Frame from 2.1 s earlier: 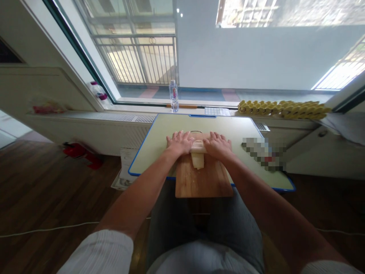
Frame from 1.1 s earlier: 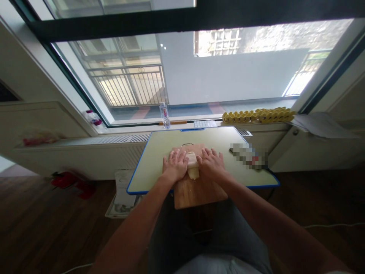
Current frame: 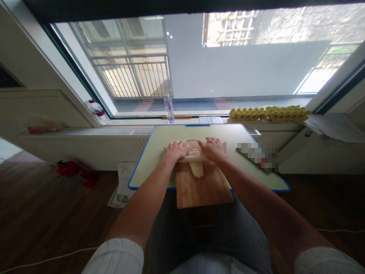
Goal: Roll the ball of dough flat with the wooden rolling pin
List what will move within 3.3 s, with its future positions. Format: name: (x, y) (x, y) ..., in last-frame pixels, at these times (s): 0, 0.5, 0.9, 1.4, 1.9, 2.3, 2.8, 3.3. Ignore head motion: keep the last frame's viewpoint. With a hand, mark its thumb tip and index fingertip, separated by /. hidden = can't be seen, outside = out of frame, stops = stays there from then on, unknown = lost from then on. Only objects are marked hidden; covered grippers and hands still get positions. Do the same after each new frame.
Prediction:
wooden rolling pin: (196, 159) (196, 166) (195, 159) (197, 166) (195, 160) (197, 167) (196, 163) (199, 177)
left hand: (187, 145)/(183, 141) (187, 155)/(184, 147) (188, 146)/(184, 141) (189, 157)/(186, 150) (189, 149)/(185, 143) (189, 158)/(185, 151) (189, 153)/(184, 145) (191, 166)/(187, 156)
right hand: (199, 141)/(204, 140) (200, 151)/(205, 143) (198, 143)/(204, 138) (201, 153)/(208, 144) (200, 150)/(204, 141) (206, 158)/(206, 148) (202, 153)/(204, 144) (206, 164)/(208, 156)

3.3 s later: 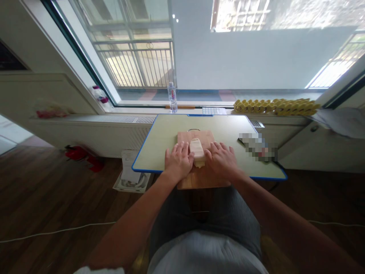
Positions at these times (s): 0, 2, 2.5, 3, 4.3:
left hand: (192, 152)/(188, 142) (186, 138)/(181, 132) (189, 152)/(185, 144) (190, 149)/(186, 142) (188, 147)/(185, 141)

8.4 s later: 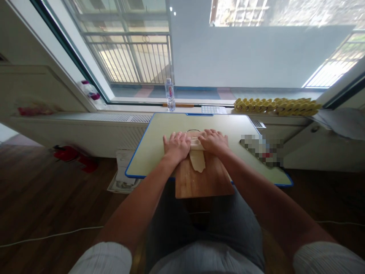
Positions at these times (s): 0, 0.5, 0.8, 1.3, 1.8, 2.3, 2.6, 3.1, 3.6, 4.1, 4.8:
wooden rolling pin: (197, 148) (196, 146) (198, 153) (195, 142) (196, 147) (196, 143) (195, 140) (195, 141) (196, 141) (194, 137) (195, 140)
left hand: (189, 138)/(186, 134) (190, 138)/(187, 134) (192, 151)/(187, 140) (191, 130)/(188, 128) (191, 139)/(188, 134) (192, 132)/(189, 129) (192, 127)/(189, 126) (192, 129)/(188, 130) (191, 134)/(188, 130) (191, 125)/(189, 126) (191, 133)/(189, 134)
right hand: (200, 135)/(204, 130) (203, 134)/(205, 131) (206, 146)/(208, 139) (198, 130)/(202, 125) (201, 138)/(206, 132) (197, 131)/(204, 127) (196, 126)/(204, 123) (199, 129)/(202, 128) (199, 132)/(200, 132) (194, 123)/(200, 124) (198, 131)/(200, 130)

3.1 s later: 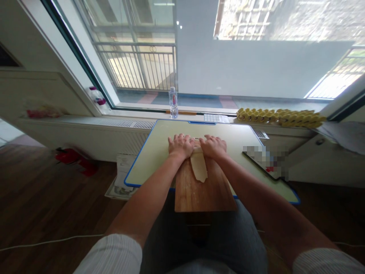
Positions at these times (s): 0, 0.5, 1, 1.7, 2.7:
right hand: (201, 139)/(204, 138) (201, 141)/(202, 141) (196, 132)/(202, 133) (200, 140)/(202, 139) (199, 136)/(202, 135)

